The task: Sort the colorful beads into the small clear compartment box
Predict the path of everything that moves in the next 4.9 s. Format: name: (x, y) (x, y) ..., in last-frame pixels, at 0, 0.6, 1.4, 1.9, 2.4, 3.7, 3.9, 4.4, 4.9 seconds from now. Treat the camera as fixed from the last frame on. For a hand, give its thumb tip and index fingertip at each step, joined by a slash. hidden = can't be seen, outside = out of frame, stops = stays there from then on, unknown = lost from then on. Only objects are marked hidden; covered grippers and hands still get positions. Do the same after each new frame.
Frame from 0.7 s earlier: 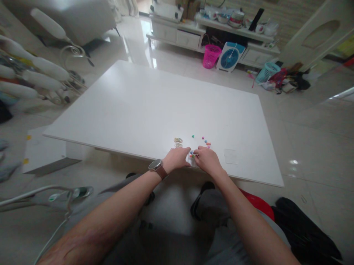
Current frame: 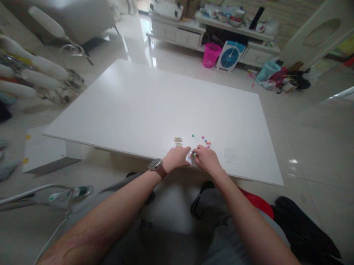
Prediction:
right hand: (196, 154)/(195, 155) (207, 148)/(204, 148) (206, 154)/(204, 155) (194, 153)/(193, 154) (192, 152)/(193, 154) (196, 154)/(192, 155) (203, 148)/(198, 148) (205, 149)/(203, 148) (204, 148)/(203, 149)

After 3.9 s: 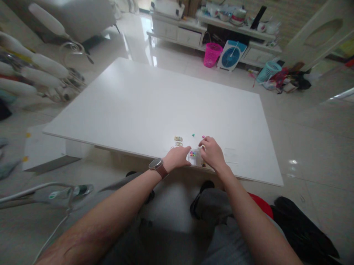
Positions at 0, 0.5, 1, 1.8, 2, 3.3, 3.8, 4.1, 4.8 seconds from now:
yellow bead: hidden (203, 147) (202, 147) (193, 153) stops
right hand: (203, 147)/(199, 148) (206, 148)/(203, 148) (205, 147)/(204, 149) (194, 153)/(195, 156) (194, 152)/(194, 155) (193, 154)/(194, 155) (194, 153)/(194, 154) stops

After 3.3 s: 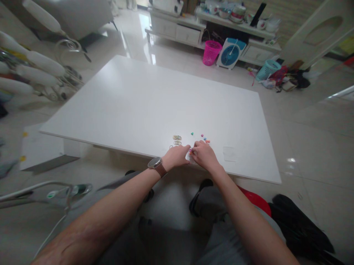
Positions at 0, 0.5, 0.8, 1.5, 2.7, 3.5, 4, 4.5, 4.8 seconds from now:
magenta bead: hidden hidden hidden hidden hidden (202, 146) (204, 148) (204, 153) (204, 153)
right hand: (191, 153)/(193, 154) (193, 152)/(193, 153) (194, 152)/(194, 154) (193, 150)/(194, 153) (204, 145)/(202, 145) (202, 146)/(200, 147) (205, 147)/(204, 148) (207, 144)/(204, 142) (198, 142)/(193, 137)

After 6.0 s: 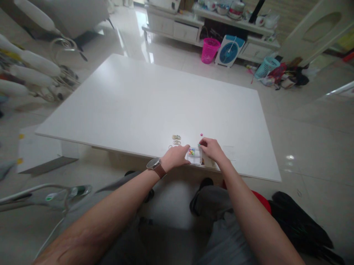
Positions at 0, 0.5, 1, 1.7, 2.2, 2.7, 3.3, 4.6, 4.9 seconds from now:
blue bead: (204, 138) (204, 138) (204, 138) (204, 138) (203, 144) (203, 145) stops
right hand: (201, 146)/(198, 146) (204, 145)/(201, 144) (211, 144)/(208, 141) (209, 141)/(206, 138) (205, 145)/(202, 145) (205, 148)/(201, 146) (208, 146)/(205, 145) (206, 150)/(203, 149) (206, 149)/(204, 148)

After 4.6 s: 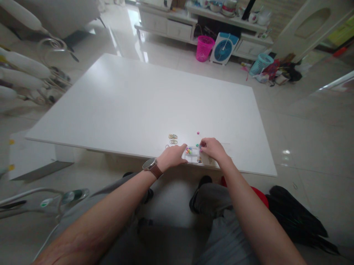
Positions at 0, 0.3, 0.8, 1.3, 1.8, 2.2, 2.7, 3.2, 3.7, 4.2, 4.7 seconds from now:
blue bead: (201, 145) (201, 145) (191, 149) (190, 149) stops
magenta bead: (201, 151) (201, 151) (201, 151) (201, 151) (201, 151) (201, 151) (201, 151) (201, 151) (201, 151) (202, 148) (193, 153)
right hand: (203, 148)/(200, 147) (203, 147)/(201, 146) (193, 151)/(191, 152) (191, 149)/(190, 152) (191, 149)/(191, 146) (190, 149)/(191, 147) (192, 147)/(191, 146) (192, 147)/(191, 146) (204, 147)/(202, 146) (203, 147)/(201, 149) (194, 155)/(193, 158)

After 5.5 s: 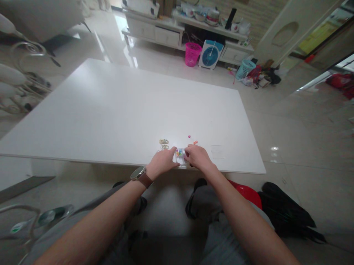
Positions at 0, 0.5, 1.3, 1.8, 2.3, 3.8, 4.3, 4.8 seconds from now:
pink bead: (194, 143) (194, 143) (193, 147) hidden hidden (188, 157) stops
orange bead: (196, 141) (196, 141) (196, 141) (196, 141) (196, 141) (196, 141) (194, 144) (192, 147)
right hand: (186, 156)/(187, 157) (200, 148)/(197, 147) (196, 149)/(193, 151) (200, 145)/(197, 146) (200, 144)/(198, 145) (187, 159)/(189, 160) (194, 151)/(192, 152) (194, 151)/(189, 150)

